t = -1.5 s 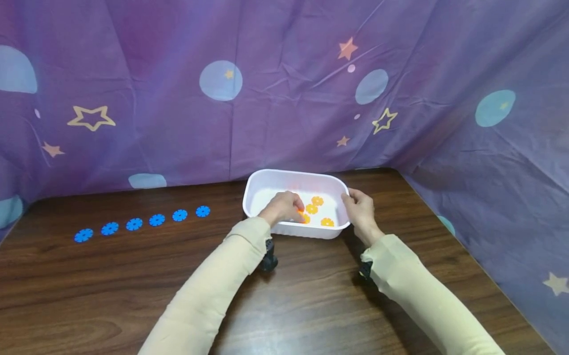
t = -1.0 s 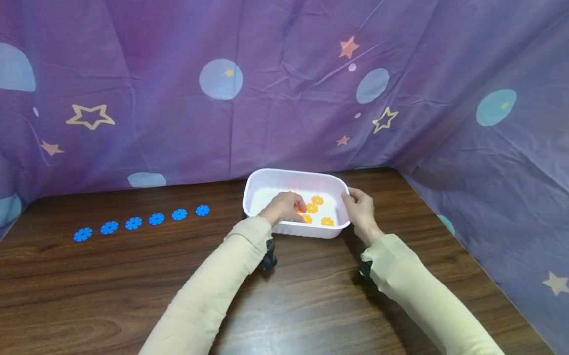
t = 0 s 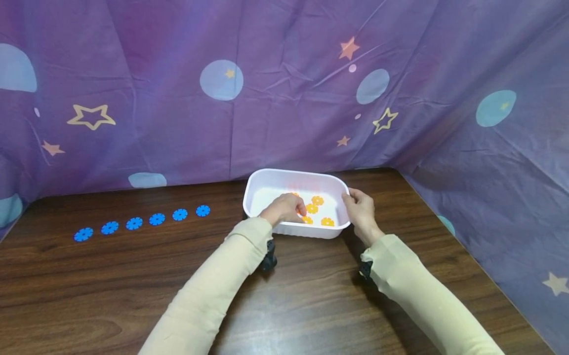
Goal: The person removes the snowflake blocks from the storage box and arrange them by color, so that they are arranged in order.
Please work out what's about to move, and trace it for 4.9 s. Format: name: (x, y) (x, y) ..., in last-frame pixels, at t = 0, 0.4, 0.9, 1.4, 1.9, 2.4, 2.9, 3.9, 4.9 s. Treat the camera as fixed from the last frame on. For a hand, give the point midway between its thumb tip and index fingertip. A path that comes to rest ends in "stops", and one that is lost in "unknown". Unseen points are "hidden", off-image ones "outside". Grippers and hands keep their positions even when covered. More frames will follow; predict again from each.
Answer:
orange snowflake block: (307, 220) (307, 219) (307, 218) (306, 201) (298, 192) (255, 195) (211, 217) (203, 228) (204, 230)
left hand: (312, 218) (311, 218) (313, 217) (313, 199) (305, 190) (263, 192) (219, 214) (212, 225) (221, 211)

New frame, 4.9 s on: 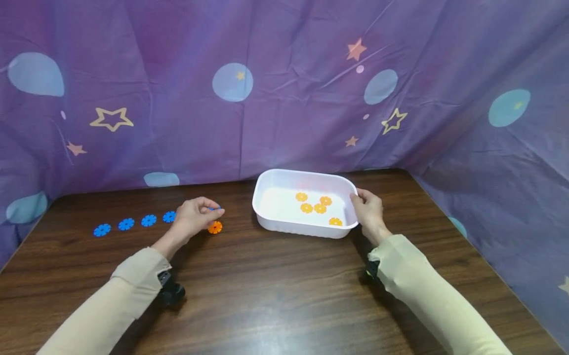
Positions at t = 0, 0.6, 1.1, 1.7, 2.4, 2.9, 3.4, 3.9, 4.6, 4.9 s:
orange snowflake block: (335, 222) (335, 222) (335, 222) (338, 222) (335, 220) (336, 219) (335, 217) (335, 204) (319, 195) (304, 194)
left hand: (231, 210) (310, 201) (340, 214) (342, 218) (341, 219) (341, 217) (341, 214) (341, 204) (325, 194) (310, 193)

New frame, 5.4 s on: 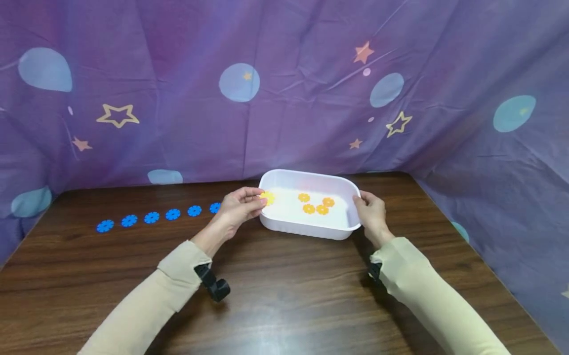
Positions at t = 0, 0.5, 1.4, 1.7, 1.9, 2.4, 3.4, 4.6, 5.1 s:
orange snowflake block: (267, 198) (216, 213) (194, 227) stops
left hand: (274, 197) (224, 210) (203, 224) (203, 225) (203, 225) (202, 226) (284, 195) (318, 205) (316, 207)

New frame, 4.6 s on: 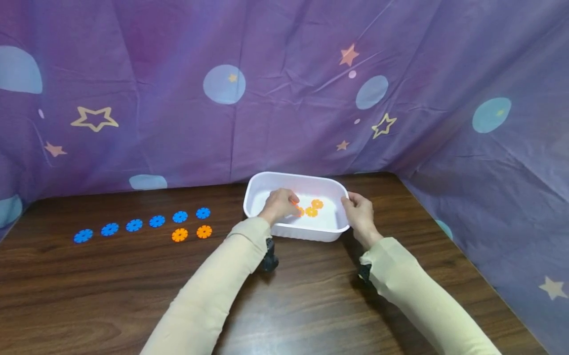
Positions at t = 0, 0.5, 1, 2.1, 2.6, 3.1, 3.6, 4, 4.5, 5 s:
orange snowflake block: (299, 211) (299, 211) (299, 210) (302, 198) (298, 192) (271, 195) (236, 205) (203, 216) (168, 231) (156, 237)
left hand: (307, 207) (306, 209) (306, 210) (310, 197) (304, 190) (278, 193) (243, 203) (212, 214) (180, 226) (167, 232)

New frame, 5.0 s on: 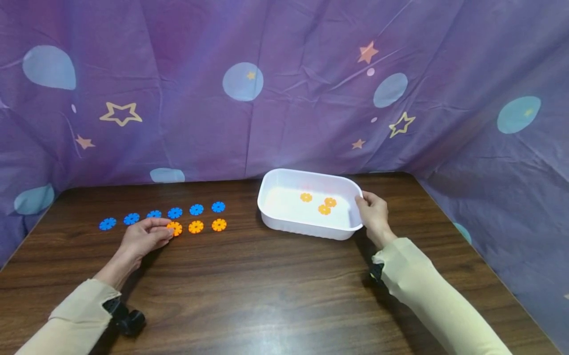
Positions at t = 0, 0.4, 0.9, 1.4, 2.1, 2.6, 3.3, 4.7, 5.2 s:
left hand: (184, 224) (183, 227) (183, 228) (182, 229) (202, 211) (261, 200) (309, 187) (314, 196) (313, 198)

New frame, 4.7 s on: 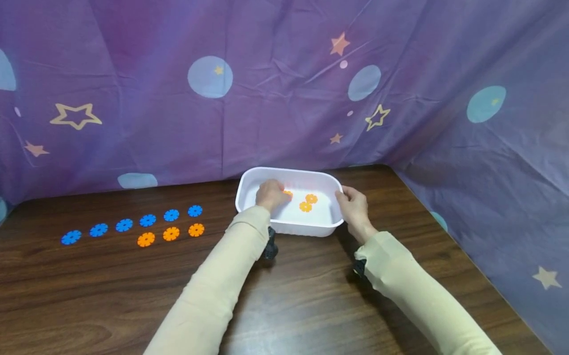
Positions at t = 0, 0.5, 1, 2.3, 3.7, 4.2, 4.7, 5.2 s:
orange snowflake block: (287, 194) (288, 195) (288, 196) (290, 185) (220, 198) (186, 216) (140, 232) (121, 240)
left hand: (295, 193) (294, 196) (295, 195) (298, 185) (228, 195) (195, 212) (151, 225) (134, 234)

